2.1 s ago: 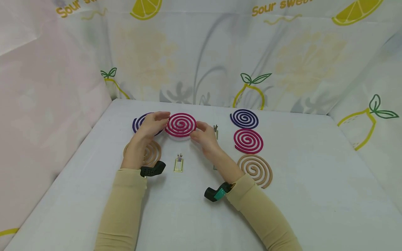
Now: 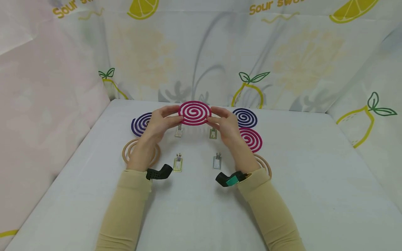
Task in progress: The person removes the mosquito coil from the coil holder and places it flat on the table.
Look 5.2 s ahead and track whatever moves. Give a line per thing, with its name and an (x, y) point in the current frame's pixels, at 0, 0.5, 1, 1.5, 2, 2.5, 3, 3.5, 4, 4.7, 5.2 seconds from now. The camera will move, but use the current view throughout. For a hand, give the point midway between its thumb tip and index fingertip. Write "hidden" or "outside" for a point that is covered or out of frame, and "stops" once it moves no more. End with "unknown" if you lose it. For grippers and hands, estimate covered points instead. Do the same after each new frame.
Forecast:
pink mosquito coil: (195, 113) (200, 111) (210, 111) (225, 108) (241, 109) (253, 110) (260, 112) (267, 116) (271, 120) stops
left hand: (177, 112) (183, 111) (194, 111) (210, 109) (225, 110) (238, 111) (243, 114) (251, 118) (256, 122) (261, 125) (262, 126)
right hand: (206, 111) (211, 110) (222, 111) (238, 110) (254, 109) (266, 110) (272, 112) (279, 114) (283, 119) stops

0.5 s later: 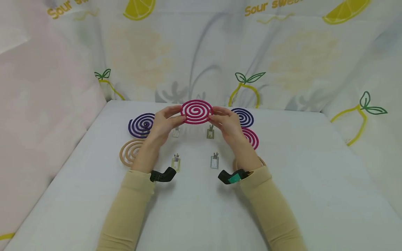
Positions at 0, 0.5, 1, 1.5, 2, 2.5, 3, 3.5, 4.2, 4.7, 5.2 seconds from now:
pink mosquito coil: (197, 112) (207, 111) (222, 109) (237, 109) (250, 110) (256, 112) (263, 116) (267, 120) stops
left hand: (180, 111) (191, 111) (207, 109) (221, 110) (234, 111) (240, 114) (248, 118) (253, 122) (257, 125) (259, 126) (261, 127)
right hand: (208, 110) (219, 111) (235, 110) (250, 109) (262, 110) (268, 111) (274, 114) (279, 119) stops

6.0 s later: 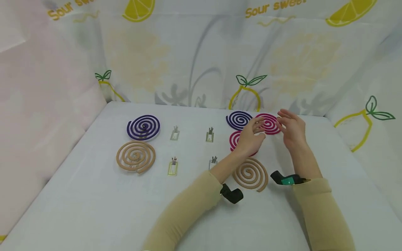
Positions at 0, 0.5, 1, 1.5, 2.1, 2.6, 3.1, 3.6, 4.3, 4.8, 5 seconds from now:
left hand: (262, 126) (224, 131) (185, 131) (156, 129) (132, 128) (124, 136) (119, 142) (120, 147) stops
right hand: (278, 112) (255, 111) (241, 118) (223, 121) (187, 121) (170, 124) (158, 140) (148, 153) (148, 160) stops

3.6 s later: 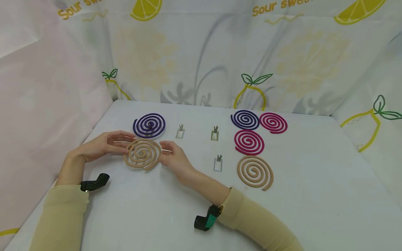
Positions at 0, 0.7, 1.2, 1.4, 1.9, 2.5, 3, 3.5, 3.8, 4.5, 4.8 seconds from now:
tan mosquito coil: (143, 154) (143, 154) (142, 154) (142, 154) (142, 153) (144, 149) (148, 143) (154, 140) (157, 138) (163, 135) (164, 134)
left hand: (127, 145) (126, 147) (126, 147) (126, 147) (125, 147) (126, 144) (130, 139) (136, 136) (138, 134) (145, 133) (146, 133)
right hand: (154, 151) (154, 157) (152, 158) (151, 158) (151, 157) (154, 152) (159, 145) (165, 139) (168, 138) (175, 133) (175, 132)

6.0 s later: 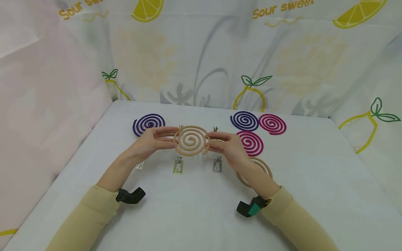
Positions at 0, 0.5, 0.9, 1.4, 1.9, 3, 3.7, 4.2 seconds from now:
tan mosquito coil: (191, 140) (204, 141) (214, 143) (229, 141) (242, 137) (265, 138) (270, 140) (270, 141)
left hand: (174, 137) (186, 138) (196, 139) (211, 137) (223, 133) (247, 134) (254, 137) (253, 137)
right hand: (205, 138) (217, 138) (228, 140) (241, 138) (255, 134) (279, 135) (285, 137) (283, 139)

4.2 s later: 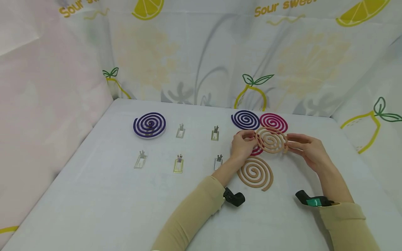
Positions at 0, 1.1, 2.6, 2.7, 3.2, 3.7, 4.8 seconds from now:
tan mosquito coil: (271, 140) (279, 145) stops
left hand: (254, 137) (263, 144) (269, 147) (269, 148) (269, 147) (268, 146) (254, 138)
right hand: (285, 139) (294, 141) (295, 140) (295, 140) (295, 140) (295, 140) (298, 132)

